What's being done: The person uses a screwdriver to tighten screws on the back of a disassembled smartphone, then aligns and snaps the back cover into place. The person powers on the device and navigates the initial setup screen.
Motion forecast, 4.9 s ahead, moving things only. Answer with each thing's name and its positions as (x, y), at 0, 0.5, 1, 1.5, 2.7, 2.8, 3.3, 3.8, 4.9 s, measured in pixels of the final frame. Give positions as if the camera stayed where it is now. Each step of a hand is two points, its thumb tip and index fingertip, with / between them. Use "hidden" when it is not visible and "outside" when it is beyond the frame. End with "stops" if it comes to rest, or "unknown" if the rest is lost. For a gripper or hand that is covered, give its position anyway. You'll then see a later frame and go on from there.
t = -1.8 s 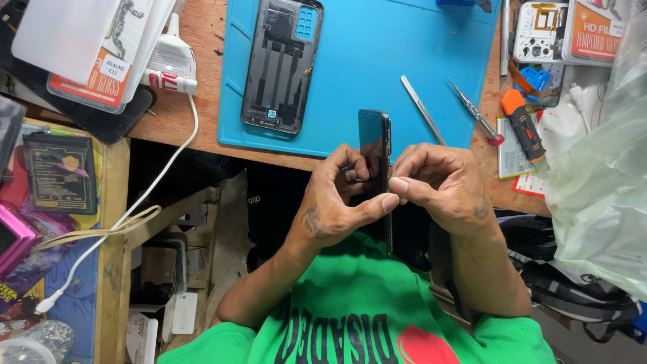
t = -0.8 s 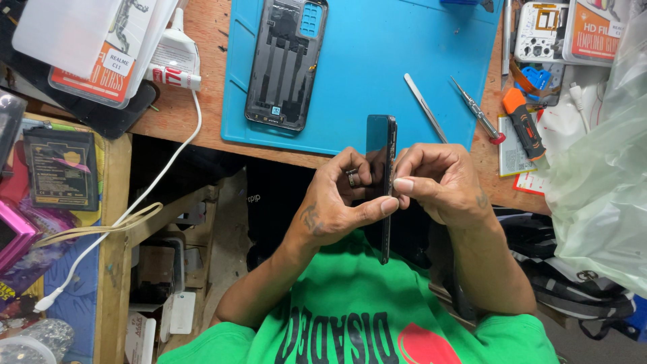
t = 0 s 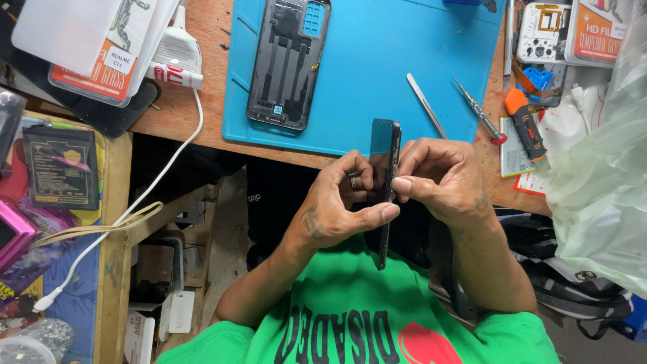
black smartphone: (385, 182) (383, 185) (376, 192) (377, 193) (379, 188) (379, 188) (373, 189) (346, 190) (271, 139)
dark phone back cover: (288, 62) (288, 62) (288, 62) (288, 62) (288, 62) (288, 62) (288, 62) (288, 62) (350, 85)
left hand: (391, 212)/(368, 186) (386, 211)/(365, 191) (382, 202)/(359, 197) (386, 207)/(366, 199) (388, 208)/(363, 196) (388, 210)/(363, 196) (374, 212)/(359, 194) (340, 199)/(341, 185) (267, 149)/(281, 126)
right hand: (400, 181)/(405, 181) (394, 184)/(401, 177) (396, 179)/(402, 171) (393, 182)/(406, 174) (390, 191)/(402, 173) (390, 191)/(402, 171) (383, 188)/(395, 168) (368, 173)/(373, 160) (382, 114)/(393, 123)

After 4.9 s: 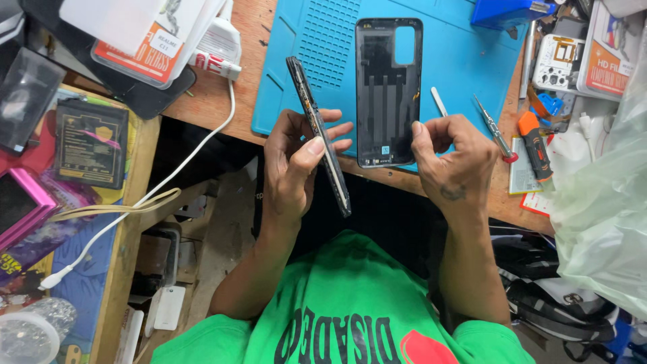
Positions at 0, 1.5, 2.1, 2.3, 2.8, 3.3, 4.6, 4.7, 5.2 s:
black smartphone: (317, 133) (372, 135) (372, 136) (373, 136) (375, 134) (375, 130) (396, 138) (396, 139) (389, 131)
dark phone back cover: (388, 93) (384, 135) (381, 135) (382, 136) (385, 134) (390, 129) (398, 135) (398, 135) (391, 126)
left hand: (316, 142)/(325, 123) (374, 151)/(354, 141) (376, 152)/(357, 140) (378, 151)/(358, 140) (382, 154)/(362, 138) (391, 151)/(364, 135) (375, 133)/(382, 123) (374, 134)/(381, 124) (362, 127)/(364, 106)
right hand: (418, 124)/(426, 134) (397, 183)/(392, 144) (393, 185)/(387, 145) (392, 186)/(387, 146) (395, 188)/(383, 151) (392, 182)/(401, 147) (432, 148)/(427, 129) (419, 152)/(421, 125) (425, 138)/(426, 122)

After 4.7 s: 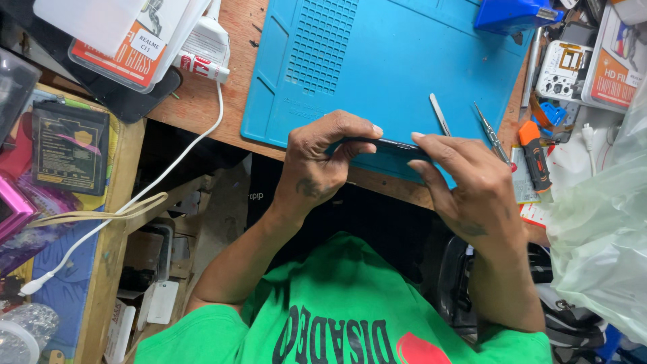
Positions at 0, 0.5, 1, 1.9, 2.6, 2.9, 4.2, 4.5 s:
black smartphone: (392, 149) (385, 141) (419, 145) (488, 172) (494, 172) (494, 180) (448, 164) (444, 163)
dark phone back cover: (394, 145) (387, 136) (419, 143) (489, 170) (494, 170) (494, 178) (451, 162) (447, 162)
left hand: (370, 142)/(376, 133) (357, 136)/(359, 114) (424, 157)/(423, 129) (489, 176)/(499, 158) (483, 182)/(491, 151) (477, 180)/(486, 161) (439, 164)/(459, 150) (437, 166)/(447, 157)
right hand: (416, 162)/(419, 136) (422, 148)/(425, 132) (443, 152)/(455, 146) (491, 179)/(510, 159) (510, 185)/(523, 163) (488, 191)/(509, 171) (462, 171)/(482, 160) (458, 170)/(474, 163)

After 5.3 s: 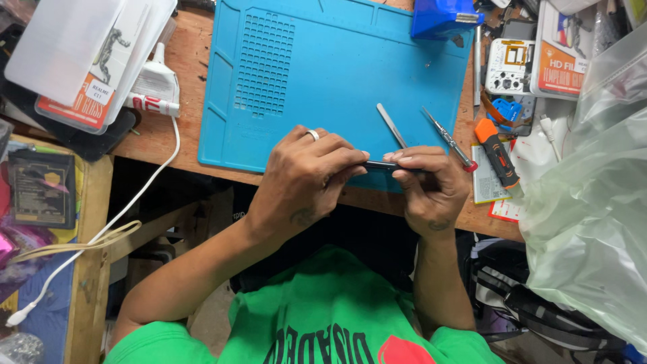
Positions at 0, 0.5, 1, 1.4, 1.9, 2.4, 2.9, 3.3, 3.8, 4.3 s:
black smartphone: (372, 165) (370, 164) (357, 162) (340, 162) (325, 162) (316, 163) (309, 178) (317, 179) (389, 192) (425, 196)
dark phone back cover: (374, 164) (371, 162) (357, 160) (340, 160) (325, 160) (316, 162) (309, 176) (316, 177) (389, 191) (426, 192)
left hand: (366, 168)/(365, 160) (361, 166)/(362, 161) (342, 168)/(343, 150) (340, 170)/(340, 156) (324, 170)/(320, 155) (321, 170)/(317, 158) (318, 185)/(313, 169) (319, 196)/(305, 157) (382, 204)/(381, 182) (389, 195)/(402, 182)
right hand: (391, 169)/(404, 162) (375, 168)/(384, 157) (376, 167)/(384, 154) (353, 165)/(349, 153) (336, 171)/(336, 156) (332, 167)/(327, 156) (328, 176)/(321, 167) (342, 179)/(348, 169) (392, 212)/(414, 181) (433, 210)/(448, 187)

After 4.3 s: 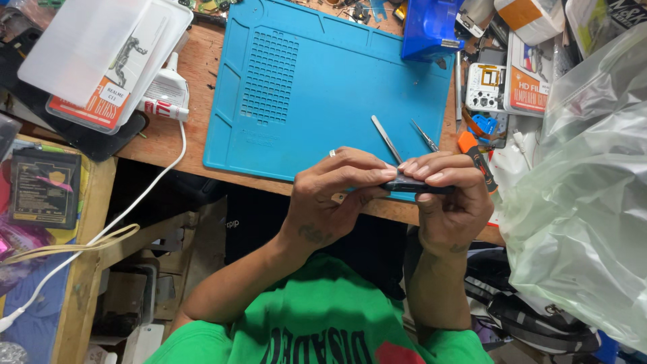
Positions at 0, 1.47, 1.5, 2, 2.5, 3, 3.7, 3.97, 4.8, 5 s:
black smartphone: (412, 186) (405, 171) (406, 171) (403, 173) (390, 171) (375, 177) (366, 180) (354, 172) (374, 166) (373, 170)
dark phone back cover: (412, 183) (406, 170) (406, 170) (404, 171) (390, 169) (375, 175) (366, 178) hidden hidden hidden
left hand: (380, 187)/(391, 173) (391, 178)/(409, 166) (391, 178)/(408, 166) (393, 173)/(393, 173) (380, 181)/(382, 165) (337, 179)/(352, 166) (362, 188)/(357, 172) (350, 159)/(341, 144) (344, 185)/(348, 154) (357, 196)/(353, 156)
right hand: (420, 198)/(432, 178) (405, 178)/(422, 166) (406, 178)/(422, 167) (409, 178)/(422, 167) (392, 175)/(405, 168) (388, 187)/(401, 172) (388, 184)/(402, 172) (346, 198)/(382, 158) (347, 206)/(386, 142) (355, 215)/(378, 147)

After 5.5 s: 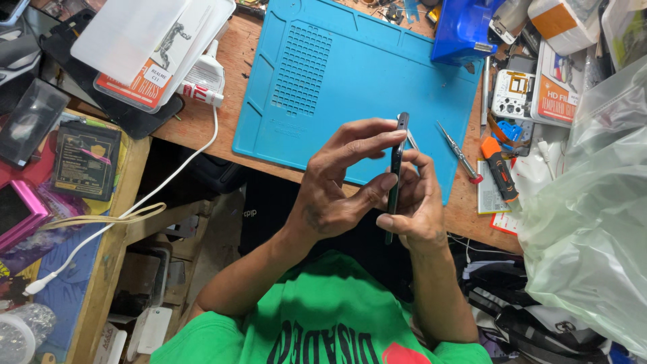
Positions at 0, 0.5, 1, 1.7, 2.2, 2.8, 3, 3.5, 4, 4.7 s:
black smartphone: (396, 172) (384, 180) (382, 184) (380, 186) (383, 180) (396, 181) (396, 182) (391, 183) (388, 186) (385, 185)
left hand: (393, 182)/(396, 139) (385, 177)/(393, 149) (387, 174)/(392, 148) (380, 172)/(391, 155) (375, 171)/(382, 128) (330, 161)/(350, 163) (368, 175)/(381, 163) (327, 153)/(349, 166) (388, 171)/(389, 151) (383, 167)/(383, 150)
right hand: (381, 220)/(401, 154) (373, 225)/(384, 159) (372, 226)/(385, 160) (368, 230)/(388, 165) (367, 225)/(394, 162) (363, 203)/(429, 172) (363, 203)/(426, 172) (361, 205)/(426, 175) (359, 207)/(420, 178) (355, 206)/(415, 177)

